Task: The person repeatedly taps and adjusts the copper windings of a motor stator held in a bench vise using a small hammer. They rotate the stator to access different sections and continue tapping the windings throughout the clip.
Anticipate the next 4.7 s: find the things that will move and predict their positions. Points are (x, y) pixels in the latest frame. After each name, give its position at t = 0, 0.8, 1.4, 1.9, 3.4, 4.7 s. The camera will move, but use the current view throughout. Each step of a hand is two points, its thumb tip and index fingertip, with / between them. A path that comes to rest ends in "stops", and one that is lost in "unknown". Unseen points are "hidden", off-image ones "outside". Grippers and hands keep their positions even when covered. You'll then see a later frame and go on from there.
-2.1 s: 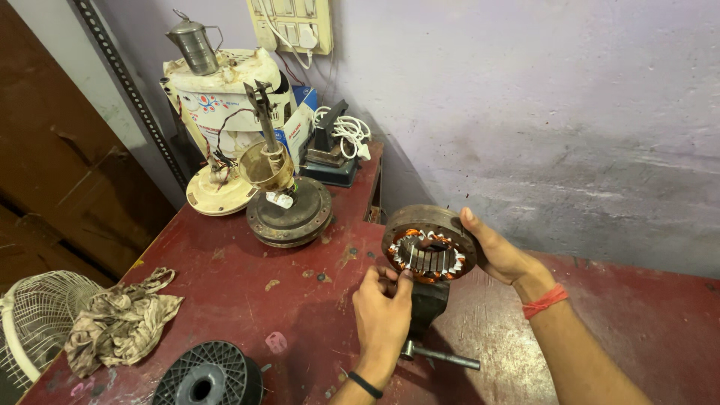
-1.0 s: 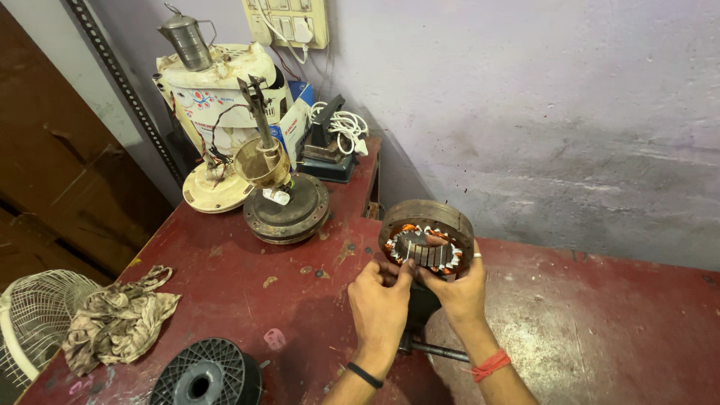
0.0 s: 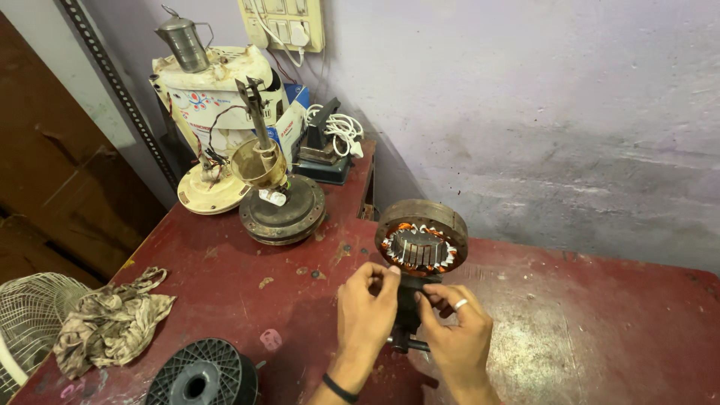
left hand: (393, 265)/(390, 278) (394, 258)/(392, 282) (393, 254)/(390, 282) (394, 255)/(387, 274) (410, 269)/(380, 260) (401, 267)/(394, 275)
right hand: (421, 297)/(428, 285) (404, 283)/(415, 263) (397, 276)/(410, 253) (402, 276)/(418, 246) (425, 233)/(417, 226) (422, 228)/(417, 233)

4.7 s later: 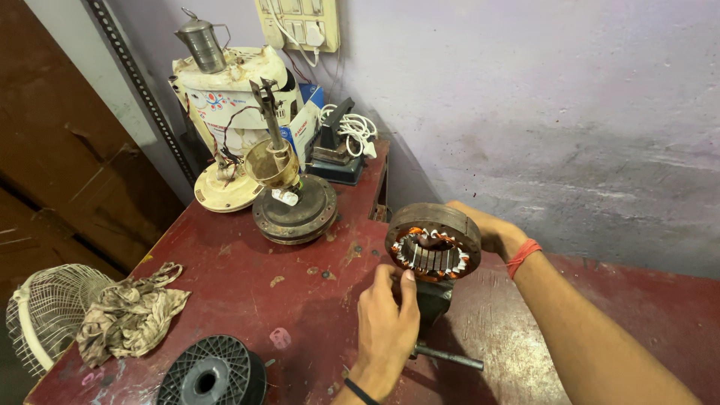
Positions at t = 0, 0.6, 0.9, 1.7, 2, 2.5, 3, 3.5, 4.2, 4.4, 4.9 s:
left hand: (409, 271)/(401, 279) (403, 272)/(398, 286) (403, 276)/(396, 290) (405, 276)/(383, 221) (409, 274)/(411, 224) (404, 267)/(409, 226) (404, 267)/(407, 222) (402, 271)/(406, 226) (393, 290)/(391, 291) (389, 293)/(392, 299) (397, 294)/(372, 259)
right hand: (433, 230)/(428, 235) (440, 220)/(435, 218) (439, 220)/(432, 220) (509, 240)/(496, 217) (424, 279)/(482, 228) (417, 269)/(434, 238) (416, 269)/(428, 244) stops

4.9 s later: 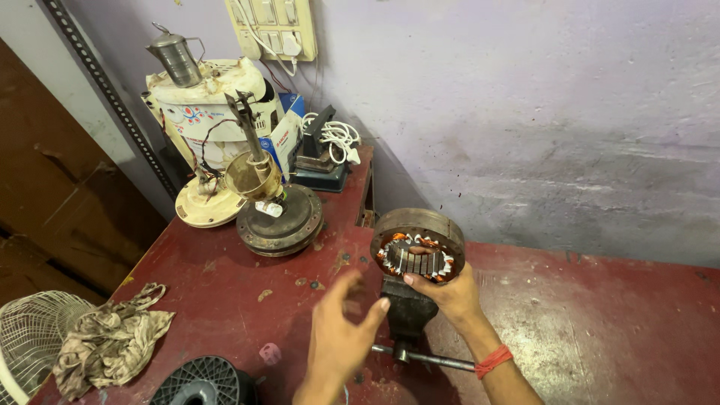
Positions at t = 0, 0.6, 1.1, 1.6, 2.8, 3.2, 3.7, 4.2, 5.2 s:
black plastic wire spool: (201, 386) (201, 386) (201, 386) (201, 386) (268, 404) (279, 340) (271, 305) (257, 395) (249, 388)
left hand: (385, 302)/(358, 268) (393, 277)/(396, 229) (392, 278)/(393, 226) (401, 293)/(384, 226) outside/(265, 336) (204, 332)/(265, 312) (193, 305)/(265, 305) outside/(233, 340) (389, 273)/(392, 230)
right hand: (407, 277)/(412, 252) (402, 277)/(414, 247) (403, 275)/(414, 243) (406, 285)/(412, 249) outside/(357, 381) outside/(369, 386) (316, 365)/(341, 323) (415, 401)/outside (389, 282)/(399, 277)

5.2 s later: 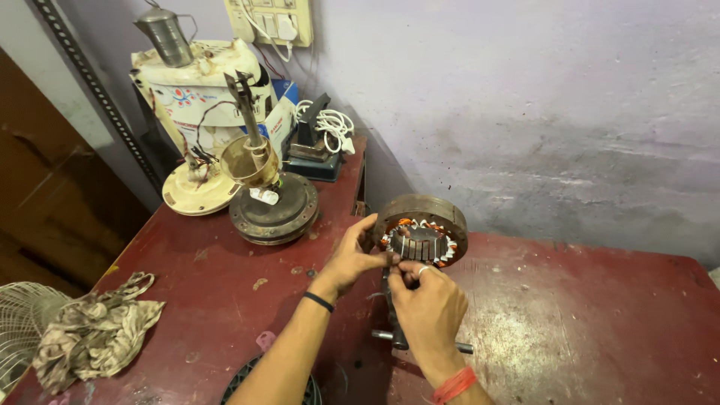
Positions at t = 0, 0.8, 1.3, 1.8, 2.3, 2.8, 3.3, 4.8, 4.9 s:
right hand: (394, 270)/(404, 265) (422, 379)/(430, 376) (404, 296)/(411, 280) (444, 213)/(436, 216) (421, 223)/(416, 221) (423, 224)/(414, 220) (427, 232)/(419, 223) (405, 263)/(415, 238) (405, 263)/(415, 239)

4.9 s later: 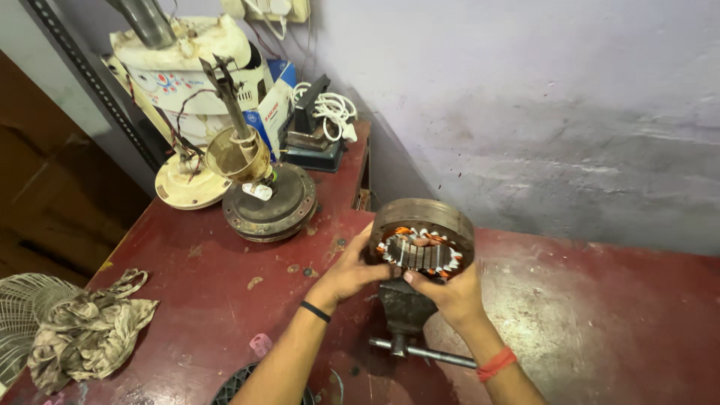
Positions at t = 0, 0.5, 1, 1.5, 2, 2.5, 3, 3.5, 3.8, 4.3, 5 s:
thin copper wire strand: hidden (394, 317) (375, 346) (383, 336) (406, 290) hidden hidden hidden hidden hidden hidden
left hand: (394, 273)/(396, 220) (403, 336)/(367, 290) (378, 399)/(375, 379) (375, 378)/(383, 383) (397, 274)/(395, 294) (405, 266)/(405, 290) (412, 274)/(412, 286) (413, 292)/(406, 295) (417, 294)/(412, 294) (418, 298)/(416, 294) (396, 275)/(388, 279)
right hand: (408, 274)/(420, 246) (429, 285)/(448, 243) (402, 331)/(402, 302) (396, 308)/(400, 295) (424, 298)/(429, 293) (520, 220)/(481, 231) (500, 192)/(444, 237) (484, 200)/(433, 212) (482, 198)/(430, 213) (486, 257)/(435, 235) (411, 282)/(423, 247)

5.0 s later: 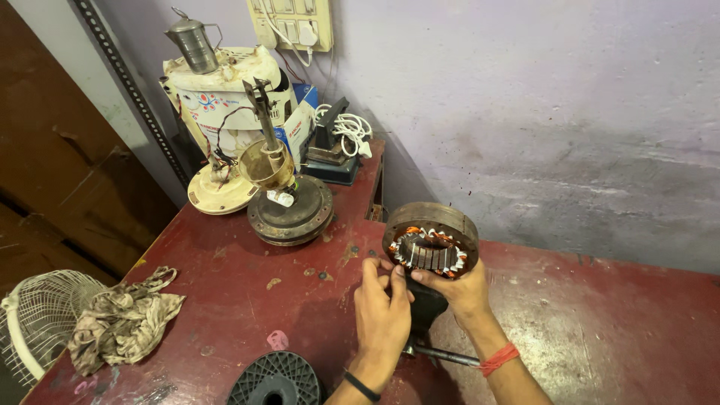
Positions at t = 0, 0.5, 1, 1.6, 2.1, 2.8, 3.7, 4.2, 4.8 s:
left hand: (400, 266)/(392, 270) (402, 269)/(398, 272) (402, 267)/(402, 282) (407, 264)/(402, 281) (407, 264)/(402, 282) (408, 268)/(403, 287) (391, 261)/(388, 205) (377, 250)/(412, 219) (406, 267)/(408, 219)
right hand: (414, 275)/(425, 245) (420, 278)/(426, 243) (415, 275)/(423, 246) (422, 280)/(429, 241) (450, 229)/(443, 236) (434, 229)/(432, 234) (488, 256)/(488, 231) (407, 278)/(447, 244) (417, 276)/(446, 246)

